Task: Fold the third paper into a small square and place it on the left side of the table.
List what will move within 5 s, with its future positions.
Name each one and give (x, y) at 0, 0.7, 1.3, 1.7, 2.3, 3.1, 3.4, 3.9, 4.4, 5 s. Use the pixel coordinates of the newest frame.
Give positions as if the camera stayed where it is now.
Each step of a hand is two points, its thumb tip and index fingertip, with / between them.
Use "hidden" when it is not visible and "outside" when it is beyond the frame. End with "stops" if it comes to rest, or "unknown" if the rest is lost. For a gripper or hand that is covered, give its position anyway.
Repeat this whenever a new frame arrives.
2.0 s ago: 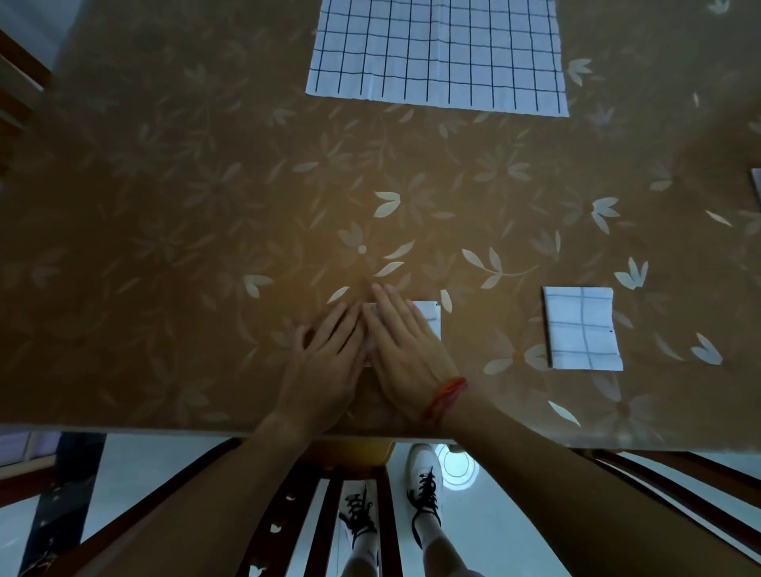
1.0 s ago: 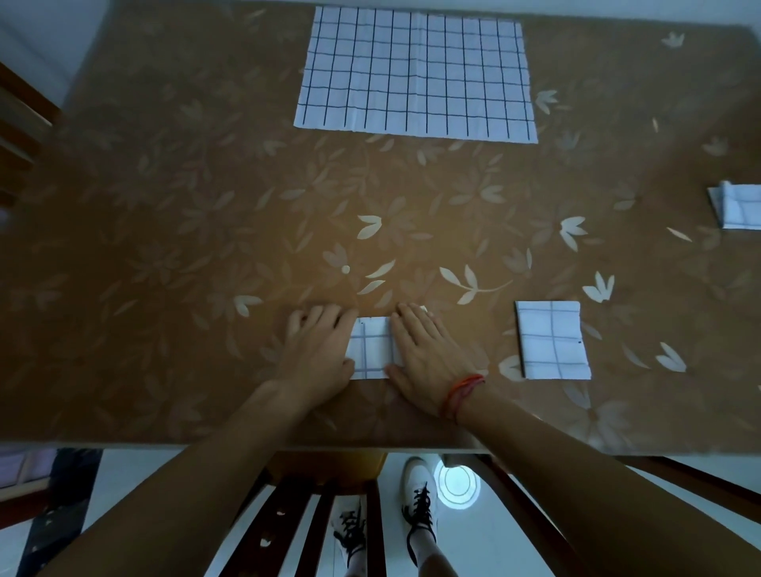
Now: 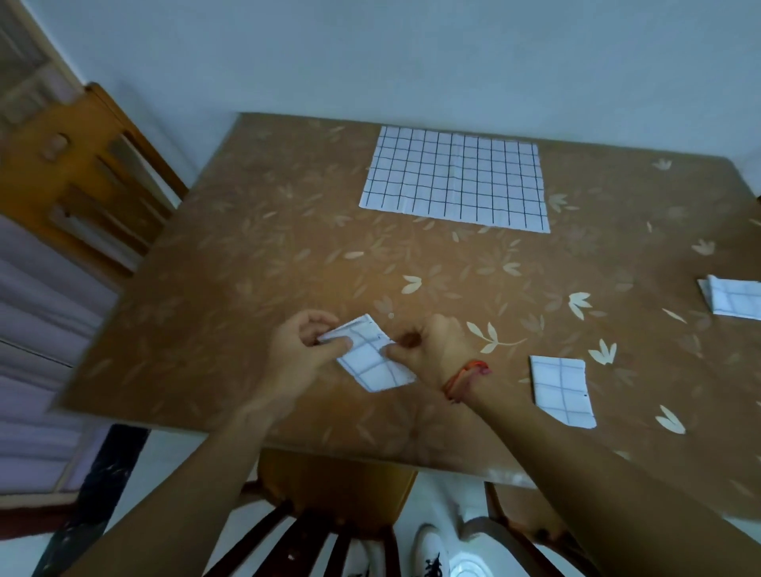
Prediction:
white grid-patterned paper: (369, 353) (234, 366) (233, 345) (239, 344) (235, 348) (244, 349) stops
left hand: (348, 341)/(338, 326) (219, 359)/(214, 355) (215, 342)/(212, 337) (223, 341)/(219, 337) (209, 333)/(216, 329) (217, 363)/(228, 338) (193, 331)/(205, 323) (203, 342)/(216, 339) (204, 340)/(218, 335) (206, 337)/(214, 327)
right hand: (388, 351)/(398, 360) (264, 369)/(277, 363) (253, 348)/(269, 346) (260, 347)/(269, 345) (260, 333)/(271, 335) (241, 366)/(268, 329) (251, 334)/(256, 323) (266, 328)/(259, 333) (270, 330)/(266, 335) (278, 327)/(270, 330)

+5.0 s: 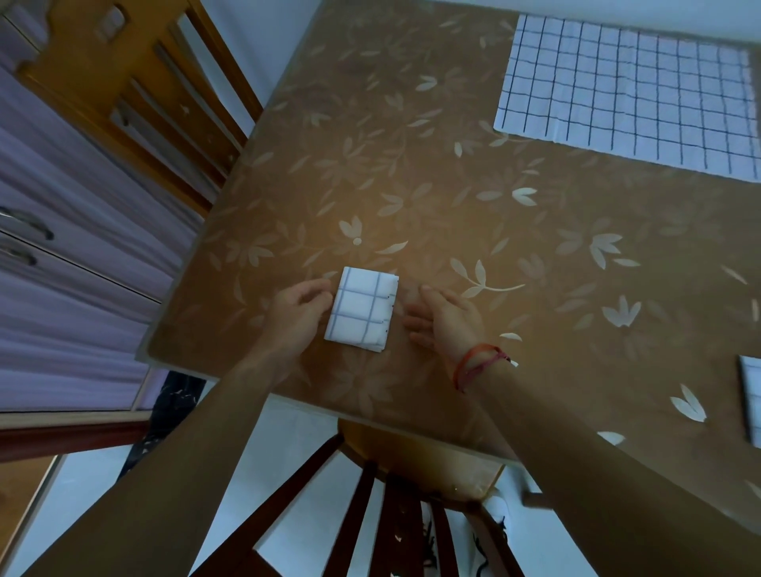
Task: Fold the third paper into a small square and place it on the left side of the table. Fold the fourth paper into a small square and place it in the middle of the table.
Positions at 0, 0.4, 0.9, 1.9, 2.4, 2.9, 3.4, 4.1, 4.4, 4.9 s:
white grid-patterned paper: (630, 93) (630, 93) (630, 93) (630, 93) (621, 96) (635, 99) (633, 123) (586, 200) (589, 255) (598, 354)
left hand: (326, 292)/(331, 280) (413, 282)/(400, 255) (648, 280)/(597, 212) (644, 166)/(610, 153) (680, 164)/(660, 135) (710, 174)/(718, 150) (669, 183)/(680, 185) (602, 283)/(613, 251) (535, 353)/(525, 319) (455, 440)/(489, 421)
right hand: (419, 289)/(412, 294) (508, 282)/(512, 262) outside (732, 183)/(740, 166) (715, 174)/(717, 174) (733, 171)/(717, 171) (720, 206)/(739, 170) (729, 325)/(722, 317) (759, 371)/(758, 364) outside

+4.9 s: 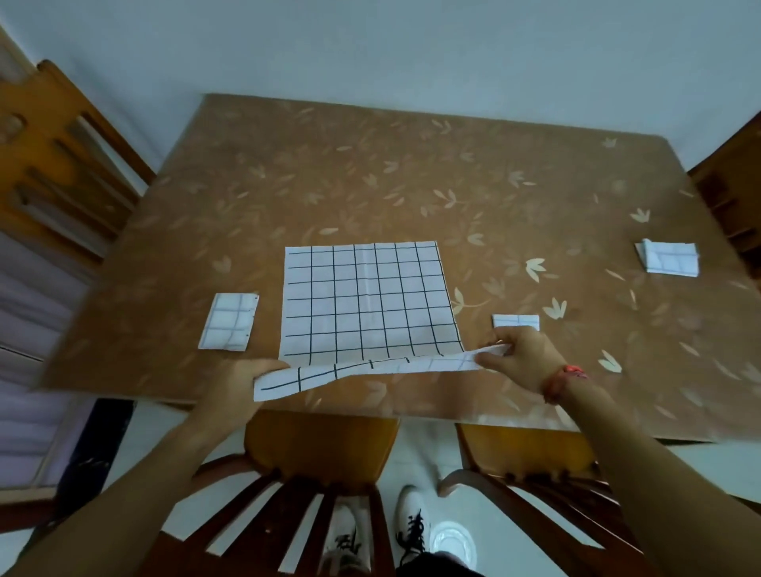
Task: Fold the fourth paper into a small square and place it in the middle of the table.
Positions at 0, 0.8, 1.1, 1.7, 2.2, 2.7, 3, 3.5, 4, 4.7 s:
left hand: (272, 387)/(291, 369) (284, 291)/(288, 289) (285, 277)/(281, 292) (291, 272)/(291, 278) (286, 331)/(274, 304) (290, 322)/(280, 307) (317, 333)/(315, 319) (363, 399)/(358, 369) (367, 391)/(356, 359) (309, 392)/(293, 360)
right hand: (475, 358)/(484, 356) (457, 342)/(461, 340) (446, 316)/(447, 320) (442, 347)/(445, 342) (449, 335)/(458, 331) (452, 334)/(462, 326) (444, 316)/(454, 306) (380, 381)/(385, 350) (366, 383)/(377, 353) (419, 388)/(438, 359)

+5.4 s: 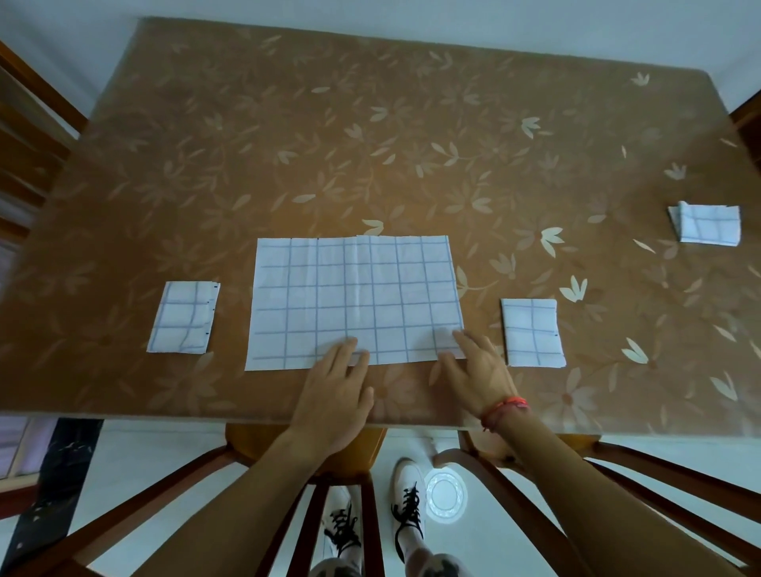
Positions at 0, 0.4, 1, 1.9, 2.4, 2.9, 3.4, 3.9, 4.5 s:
white grid-patterned paper: (356, 301) (356, 301) (360, 299) (380, 310) (388, 360) (390, 348) (382, 334) stops
left hand: (372, 382)/(365, 352) (370, 395)/(368, 355) (372, 386)/(368, 345) (383, 398)/(392, 354) (305, 436)/(344, 408) (321, 379)/(325, 399) (315, 319)/(317, 327) (329, 371)/(305, 321) (324, 382)/(325, 353)
right hand: (444, 353)/(451, 332) (473, 332)/(468, 342) (446, 320)/(454, 314) (447, 409)/(446, 376) (460, 436)/(465, 423) (447, 389)/(463, 386) (437, 353)/(447, 355) (447, 343)/(462, 346) (437, 331)/(450, 312)

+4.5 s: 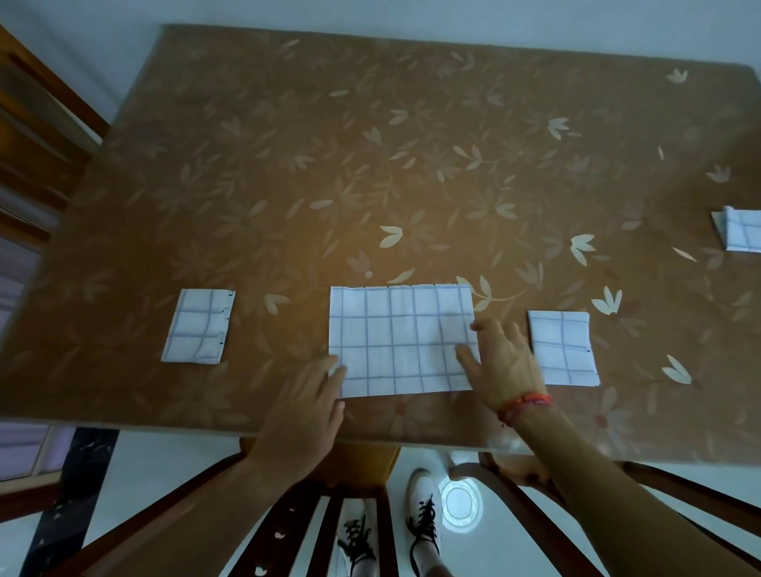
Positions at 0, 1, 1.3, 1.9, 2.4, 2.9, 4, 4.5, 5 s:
white grid-patterned paper: (403, 339) (403, 339) (403, 339) (403, 339) (403, 339) (402, 344) (416, 371) (407, 384) (412, 358)
left hand: (340, 398)/(341, 366) (358, 448)/(347, 398) (362, 442)/(348, 399) (392, 425)/(396, 393) (396, 416)/(398, 386) (392, 415)/(392, 381) (377, 422)/(386, 391) (354, 428)/(360, 401) (353, 381)/(349, 390)
right hand: (460, 346)/(474, 325) (428, 438)/(448, 386) (443, 437)/(466, 391) (496, 367)/(488, 370) (481, 352)/(487, 366) (464, 350)/(472, 349) (466, 461)/(493, 422) (458, 440)/(459, 422) (457, 387)/(468, 384)

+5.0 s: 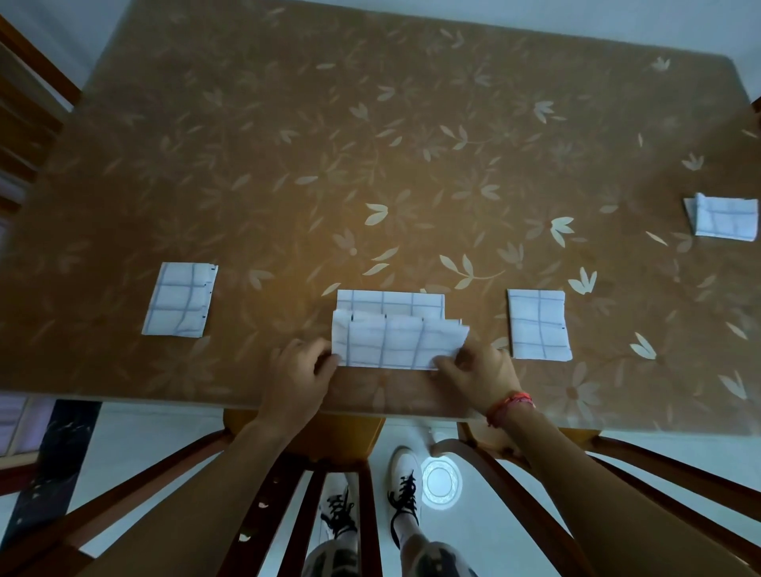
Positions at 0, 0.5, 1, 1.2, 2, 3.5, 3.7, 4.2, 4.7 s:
white grid-patterned paper: (395, 332) (390, 325) (389, 323) (389, 323) (389, 323) (396, 318) (400, 315) (397, 351) (393, 343)
left hand: (337, 353)/(333, 362) (337, 337)/(334, 319) (342, 342)/(338, 312) (341, 339)/(339, 308) (341, 336)/(339, 302) (348, 342)/(348, 310) (360, 366)/(361, 328) (358, 392)/(366, 368) (364, 368)/(364, 364)
right hand: (438, 360)/(448, 358) (435, 334)/(442, 339) (439, 317)/(451, 302) (378, 329)/(382, 297) (408, 344)/(424, 303) (421, 297)/(421, 297) (433, 309)/(431, 311) (413, 374)/(419, 375) (447, 379)/(417, 361)

